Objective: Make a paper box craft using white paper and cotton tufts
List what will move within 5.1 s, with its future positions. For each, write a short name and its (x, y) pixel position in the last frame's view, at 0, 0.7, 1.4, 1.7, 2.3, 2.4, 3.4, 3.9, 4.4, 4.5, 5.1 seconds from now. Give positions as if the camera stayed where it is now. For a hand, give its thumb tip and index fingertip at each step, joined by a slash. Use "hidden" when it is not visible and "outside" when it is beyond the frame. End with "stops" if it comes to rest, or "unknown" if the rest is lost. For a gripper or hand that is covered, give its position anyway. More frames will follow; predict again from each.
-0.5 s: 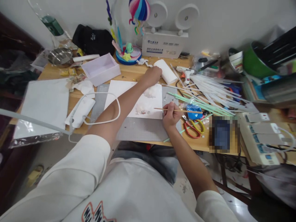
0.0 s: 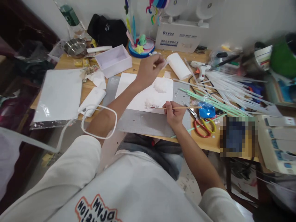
thin wooden stick: (179, 108) (179, 108) (176, 107) (179, 111) (175, 114) (176, 113) (190, 98) (188, 103) (187, 102) (187, 102) (186, 106)
small white tissue piece: (164, 64) (156, 111) (155, 110) (156, 111) (153, 111) (153, 110) hidden hidden hidden hidden hidden
small white tissue piece: (167, 75) (167, 75) (167, 75) (167, 75) (167, 75) (167, 75) (167, 75) (167, 75) (168, 71) (169, 65) (154, 105)
left hand: (163, 65)/(162, 68) (149, 111)/(153, 113) (151, 108)/(153, 108) (152, 106)/(151, 107) (150, 107)/(151, 107) (149, 107)/(152, 107) (152, 108)/(151, 105) (164, 73)/(166, 74) (167, 69)/(169, 71) (168, 64)/(169, 66) (156, 103)/(155, 105)
right hand: (167, 102)/(163, 110) (168, 101)/(163, 108) (164, 101)/(162, 109) (167, 103)/(163, 112) (161, 105)/(160, 113) (160, 105)/(160, 113) (180, 90)/(173, 101) (185, 93)/(175, 103) (183, 94)/(174, 103) (183, 94)/(174, 103) (189, 97)/(176, 106)

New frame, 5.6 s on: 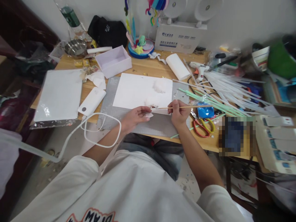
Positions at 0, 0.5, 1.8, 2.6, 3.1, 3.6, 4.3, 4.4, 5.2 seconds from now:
thin wooden stick: (184, 107) (179, 107) (179, 104) (181, 108) (178, 109) (171, 101) (177, 106) (178, 106) (183, 115)
small white tissue piece: (149, 115) (151, 115) (160, 109) (160, 108) (159, 109) (156, 107) (157, 106) (157, 106) hidden
left hand: (151, 120)/(151, 110) (153, 116)/(154, 116) (155, 110)/(157, 110) (155, 107)/(158, 104) (154, 108)/(157, 104) (153, 111)/(158, 103) (154, 106)/(157, 103) (154, 107)/(157, 103) (150, 105)/(155, 100)
right hand: (175, 100)/(168, 109) (168, 101)/(165, 109) (168, 98)/(164, 104) (168, 102)/(165, 110) (165, 101)/(163, 111) (158, 97)/(161, 108) (166, 99)/(164, 108) (166, 99)/(164, 109) (172, 105)/(169, 107)

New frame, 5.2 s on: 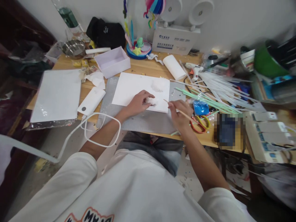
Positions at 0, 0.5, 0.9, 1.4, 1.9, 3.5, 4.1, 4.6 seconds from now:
thin wooden stick: (180, 112) (161, 97) stops
white tissue paper roll: (174, 68) (174, 68) (177, 55) (166, 99) (189, 88) (183, 113) (176, 118) (173, 118)
white tissue sheet: hidden hidden hidden hidden hidden (150, 111) (145, 115) (146, 116)
left hand: (149, 104)/(154, 99) (149, 89)/(153, 88) (145, 96)/(148, 95) (162, 93)/(165, 97) (151, 83)/(152, 82) (134, 96)/(135, 106) (128, 106)/(127, 102) (147, 116)/(143, 102)
right hand: (170, 102)/(167, 105) (174, 87)/(173, 80) (175, 68)/(180, 60) (169, 107)/(164, 102) (176, 95)/(180, 89) (175, 111)/(180, 104) (168, 114)/(173, 107) (167, 116)/(171, 110)

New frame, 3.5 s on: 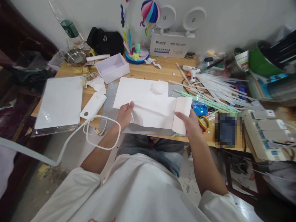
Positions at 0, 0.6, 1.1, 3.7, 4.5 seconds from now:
white tissue paper roll: (182, 115) (176, 120) (173, 120) (152, 118) (158, 118)
white tissue sheet: (150, 114) (146, 118) (146, 119) (136, 118) (138, 118)
left hand: (134, 100)/(135, 110) (129, 110)/(127, 106) (148, 119)/(143, 105) (126, 111)/(125, 113) (146, 119)/(145, 107)
right hand: (175, 113)/(179, 106) (168, 116)/(172, 109) (167, 118)/(170, 112) (148, 118)/(157, 103) (151, 116)/(155, 107)

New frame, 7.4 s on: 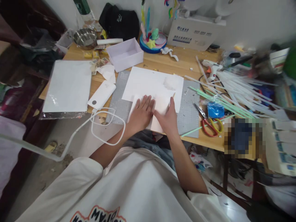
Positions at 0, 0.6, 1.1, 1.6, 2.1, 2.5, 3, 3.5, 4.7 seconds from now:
white tissue paper roll: (161, 113) (166, 114) (189, 110) (190, 77) (193, 78) stops
white tissue sheet: (143, 111) (145, 112) (146, 112) (146, 112) (145, 113) (144, 112) (146, 112) (165, 120) (169, 91)
right hand: (154, 111)/(171, 96) (165, 110)/(175, 99) (183, 108)/(205, 89) (185, 79)/(200, 62) (164, 118)/(166, 111) (160, 117)/(160, 110) (156, 116)/(158, 108) (176, 119)/(179, 108) (179, 81)/(180, 78)

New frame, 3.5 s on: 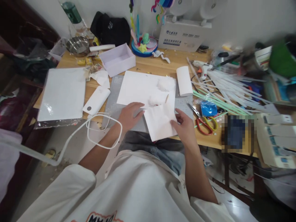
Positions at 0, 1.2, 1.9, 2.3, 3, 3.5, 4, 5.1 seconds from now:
white tissue sheet: (160, 121) (163, 93) (157, 72) (159, 73) (161, 102) (161, 106) (151, 111) (167, 109)
left hand: (143, 110)/(144, 105) (161, 78)/(161, 72) (154, 72)/(151, 70) (152, 67)/(153, 74) (154, 96)/(152, 102) (154, 103)/(154, 102) (146, 109)/(145, 104) (155, 104)/(154, 97)
right hand: (171, 121)/(174, 110) (171, 83)/(172, 81) (160, 71)/(160, 71) (160, 70)/(160, 72) (169, 103)/(169, 105) (167, 111)/(163, 114) (201, 125)/(201, 117) (177, 130)/(168, 123)

